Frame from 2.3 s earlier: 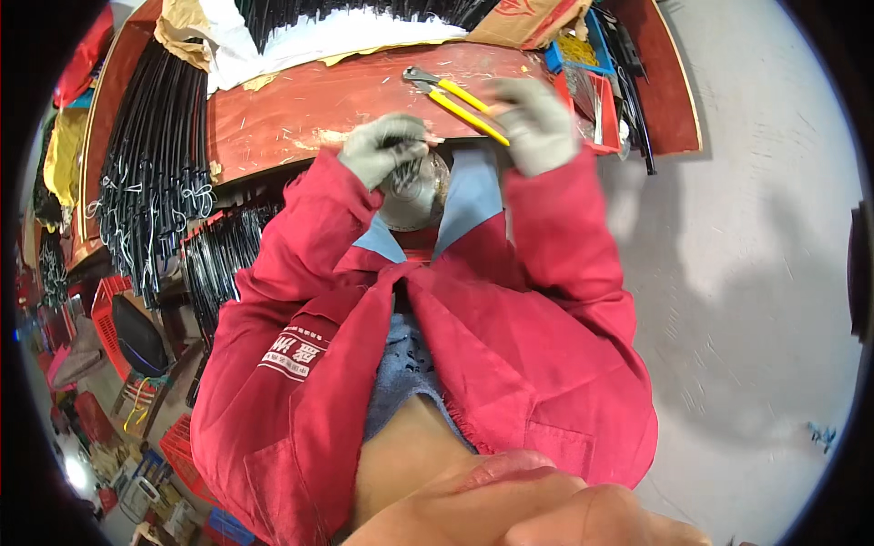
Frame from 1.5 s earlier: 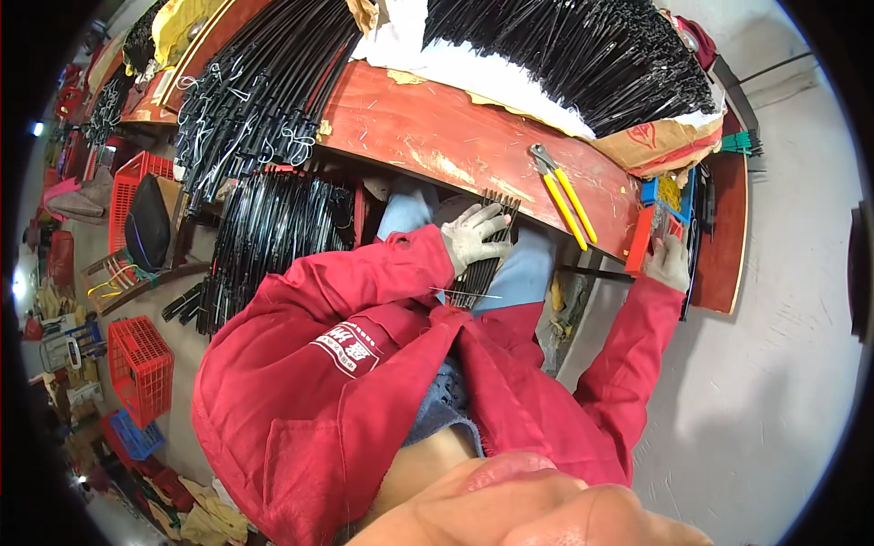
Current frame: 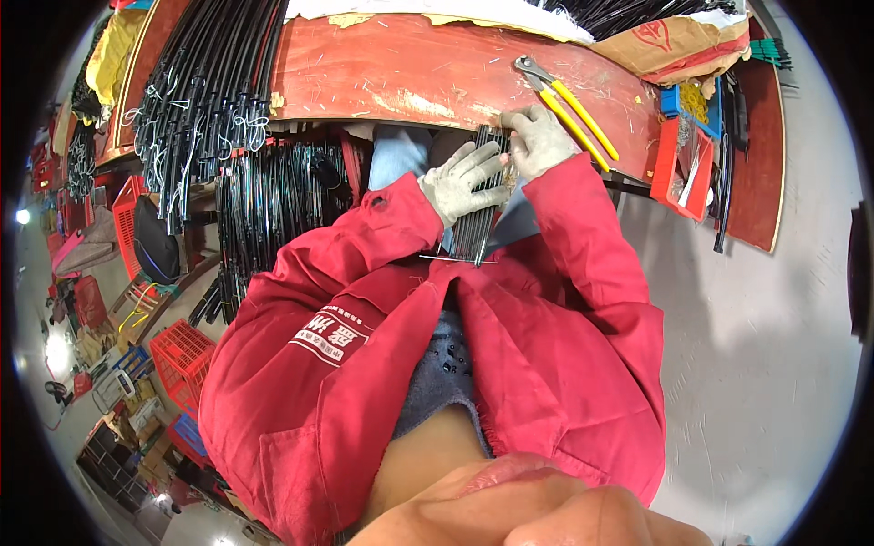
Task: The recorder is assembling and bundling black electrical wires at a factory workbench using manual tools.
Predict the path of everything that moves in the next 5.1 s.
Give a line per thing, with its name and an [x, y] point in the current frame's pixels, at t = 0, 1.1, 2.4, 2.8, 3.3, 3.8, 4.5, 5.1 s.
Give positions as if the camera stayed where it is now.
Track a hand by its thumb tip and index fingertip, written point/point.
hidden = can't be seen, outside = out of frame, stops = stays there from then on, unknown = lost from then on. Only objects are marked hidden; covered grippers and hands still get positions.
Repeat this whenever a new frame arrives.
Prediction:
bundle of black umbrella ribs: [478, 198] [469, 198] [501, 84] [502, 69] [519, 97] [517, 92] [528, 93] [519, 87]
black umbrella shaft: hidden hidden hidden hidden hidden hidden [263, 60] outside
left hand: [476, 201]/[507, 195] [467, 198]/[500, 191] [484, 154]/[503, 159] [466, 17]/[473, 8] [252, 118]/[251, 106] [174, 96]/[170, 95] [245, 53]/[276, 36] [512, 27]/outside
right hand: [519, 135]/[511, 120] [532, 132]/[528, 117] [546, 52]/[534, 42] [497, 58]/[491, 39] [514, 88]/[514, 64] [512, 87]/[509, 56] [521, 91]/[519, 67] [511, 81]/[509, 58]

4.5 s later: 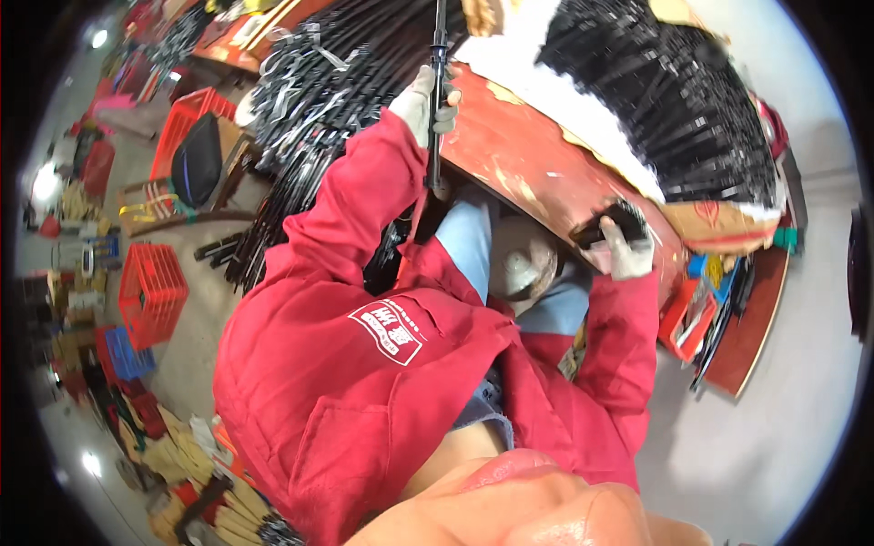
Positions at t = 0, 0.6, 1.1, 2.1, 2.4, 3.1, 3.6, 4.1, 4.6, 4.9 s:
bundle of black umbrella ribs: [609, 225] [605, 217] [607, 217] [613, 220] [613, 223] [606, 219] [620, 226] [609, 212] [605, 196] [593, 184]
black umbrella shaft: [437, 85] [643, 149] [643, 158] [651, 161] [648, 171] [642, 172] [656, 184] [643, 179] [642, 153] [618, 126]
left hand: [428, 68]/[457, 72] [625, 174]/[628, 149] [623, 184]/[630, 157] [639, 186]/[640, 160] [627, 185]/[642, 180] [615, 185]/[631, 194] [627, 241]/[638, 184] [622, 243]/[631, 194] [622, 221]/[635, 188] [621, 197]/[624, 141]
right hand: [605, 222]/[612, 203] [602, 211]/[608, 193] [607, 207]/[609, 191] [616, 210]/[621, 202] [617, 216]/[623, 207] [608, 216]/[618, 203] [609, 223]/[616, 207] [608, 234]/[614, 226] [555, 211]/[587, 183] [562, 189]/[580, 184]

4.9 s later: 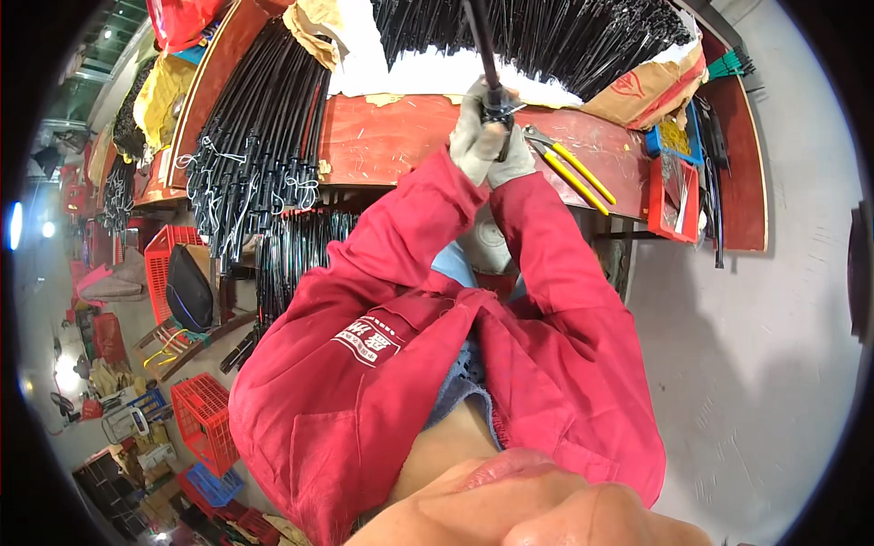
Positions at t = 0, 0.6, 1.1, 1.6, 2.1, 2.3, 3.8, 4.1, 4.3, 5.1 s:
yellow-handled pliers: [568, 165] hidden hidden [563, 156] [569, 208] [549, 183] [541, 194] [540, 186] [534, 209] [536, 175]
bundle of black umbrella ribs: [497, 130] [487, 145] [488, 145] [476, 138] [473, 141] [474, 147] [476, 154] [473, 152] [478, 154] [476, 148]
black umbrella shaft: [488, 66] [478, 67] [487, 64] [472, 68] [465, 68] [462, 75] [473, 93] [469, 92] [475, 94] [465, 83]
left hand: [517, 126]/[492, 76] [509, 132]/[497, 76] [501, 114]/[508, 103] [505, 134]/[493, 109] [496, 138]/[485, 114] [495, 141]/[485, 116] [495, 135]/[492, 118] [497, 154]/[494, 129] [504, 157]/[499, 130] [491, 132]/[491, 122]
right hand: [480, 150]/[494, 136] [515, 122]/[512, 111] [509, 129]/[516, 121] [593, 190]/[599, 173] [553, 221]/[548, 210] [539, 201]/[544, 194] [558, 239]/[560, 186] [556, 244]/[568, 196] [556, 242]/[561, 195] [559, 215]/[577, 163]

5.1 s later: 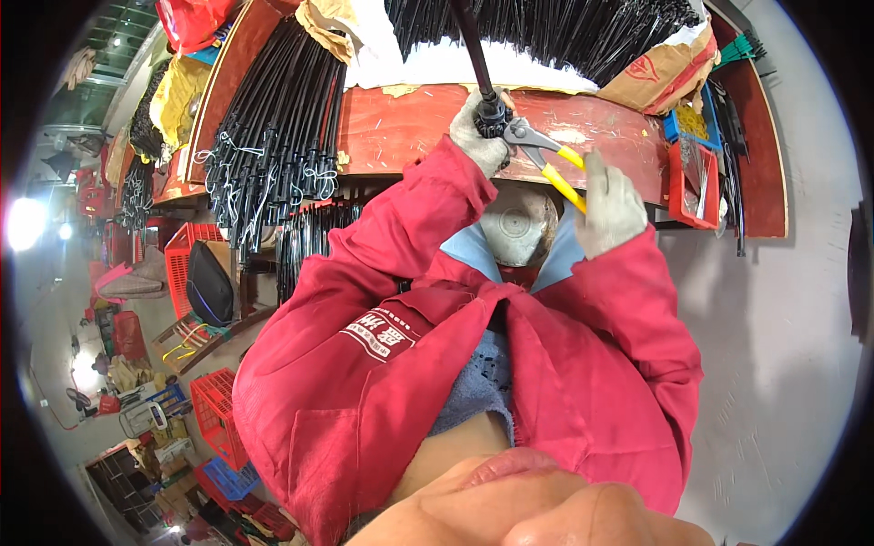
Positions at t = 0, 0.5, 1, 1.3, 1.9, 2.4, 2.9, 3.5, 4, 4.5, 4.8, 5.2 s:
yellow-handled pliers: [554, 158] [548, 168] [564, 156] [584, 148] [601, 156] stops
bundle of black umbrella ribs: [493, 132] [495, 139] [498, 129] [488, 126] [636, 172] [528, 213] [511, 206] [495, 214] [489, 217] stops
black umbrella shaft: [479, 68] [488, 72] [489, 62] [360, 70] [544, 176] [535, 170] [524, 164] [498, 172] [490, 175] [490, 188] [490, 182] [484, 183]
left hand: [508, 116]/[508, 107] [520, 140]/[513, 113] [519, 129]/[510, 99] [487, 103]/[458, 82] [558, 222]/[558, 168] [531, 184]/[524, 151] [510, 181]/[510, 150] [500, 192]/[477, 164] [481, 191]/[464, 164] [487, 212]/[490, 169] [486, 201]/[479, 156] [489, 199]/[477, 168]
right hand: [579, 199]/[595, 145] [548, 191]/[550, 158] [568, 185]/[580, 176] [587, 174]/[597, 149] [614, 190]/[622, 161] [554, 210]/[575, 172] [529, 195]/[534, 163] [506, 200]/[515, 158] [499, 204]/[504, 164] [497, 213]/[494, 179] [502, 210]/[499, 180] [495, 211]/[504, 165]

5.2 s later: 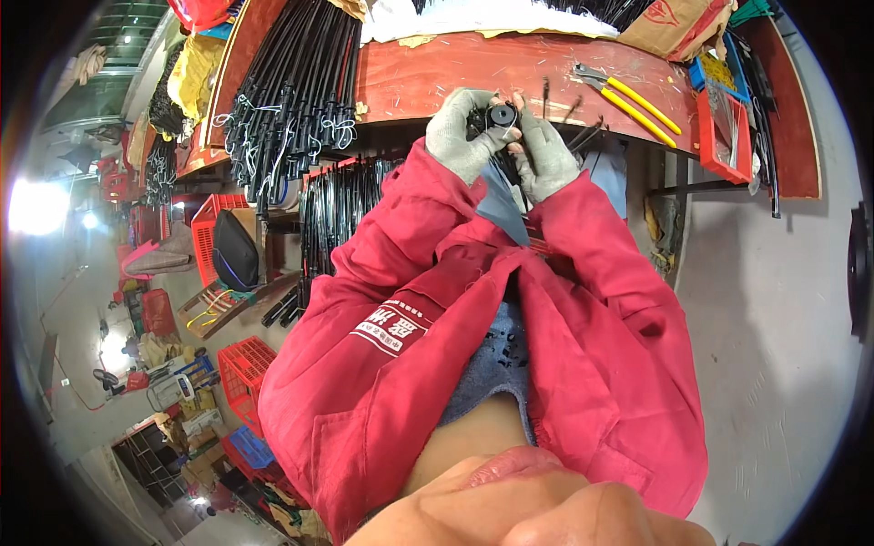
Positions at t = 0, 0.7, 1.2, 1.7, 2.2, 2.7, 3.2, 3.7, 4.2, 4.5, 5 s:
bundle of black umbrella ribs: [511, 158] [505, 160] [503, 158] [513, 170] [518, 175] [530, 177] [549, 150] [526, 186] stops
black umbrella shaft: [501, 117] [482, 123] [479, 123] [492, 131] [505, 135] [523, 137] [553, 165] [529, 148] [527, 133] [530, 134] [516, 129]
left hand: [507, 133]/[493, 102] [489, 134]/[488, 107] [497, 137]/[483, 106] [503, 158]/[505, 124] [516, 157]/[511, 128] [533, 157]/[525, 124] [559, 189]/[546, 147] [514, 161]/[525, 119] [518, 145]/[526, 118] [529, 145]/[527, 118] [537, 153]/[524, 119]
right hand: [514, 148]/[521, 97] [525, 163]/[513, 114] [519, 162]/[507, 111] [531, 167]/[517, 117] [528, 168]/[533, 116] [547, 183]/[553, 122] [542, 180]/[550, 147] [587, 166]/[563, 173] [533, 166]/[533, 170] [533, 164]/[536, 170] [531, 158]/[530, 168]

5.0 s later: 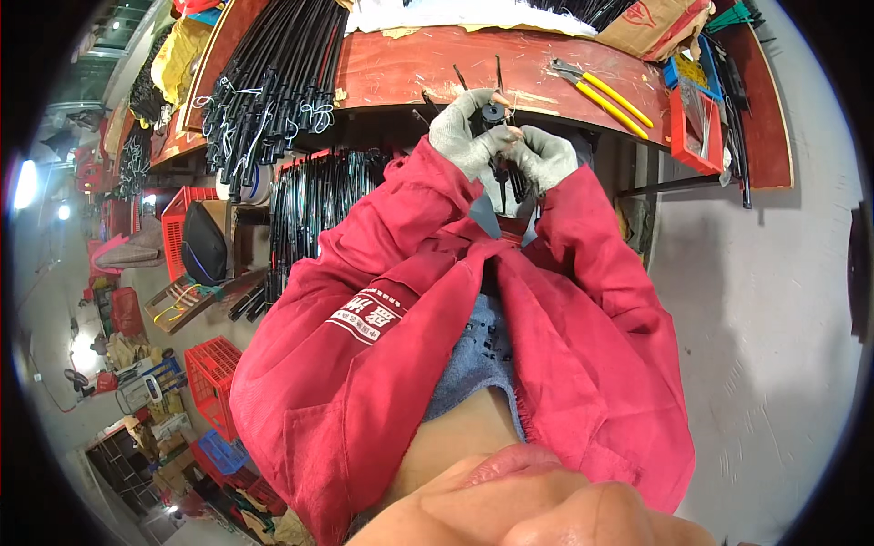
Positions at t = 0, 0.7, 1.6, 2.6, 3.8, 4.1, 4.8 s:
yellow-handled pliers: [601, 94] [601, 94] [589, 93] [569, 141] [544, 148] [549, 162] [559, 117]
bundle of black umbrella ribs: [503, 164] [501, 169] [500, 136] [508, 149] [471, 152] [480, 152] [491, 146]
black umbrella shaft: [493, 115] [494, 121] [495, 99] [513, 109] [467, 111] [479, 107] [483, 108]
left hand: [513, 136]/[502, 105] [511, 135]/[512, 110] [525, 110]/[512, 88] [534, 142]/[538, 105] [493, 152]/[515, 114] [492, 154]/[527, 117] [515, 143]/[529, 94]
right hand: [506, 144]/[505, 154] [507, 146]/[505, 161] [608, 117]/[611, 98] [572, 160]/[564, 120] [576, 195]/[580, 135] [576, 216]/[550, 196] [606, 125]/[588, 88]

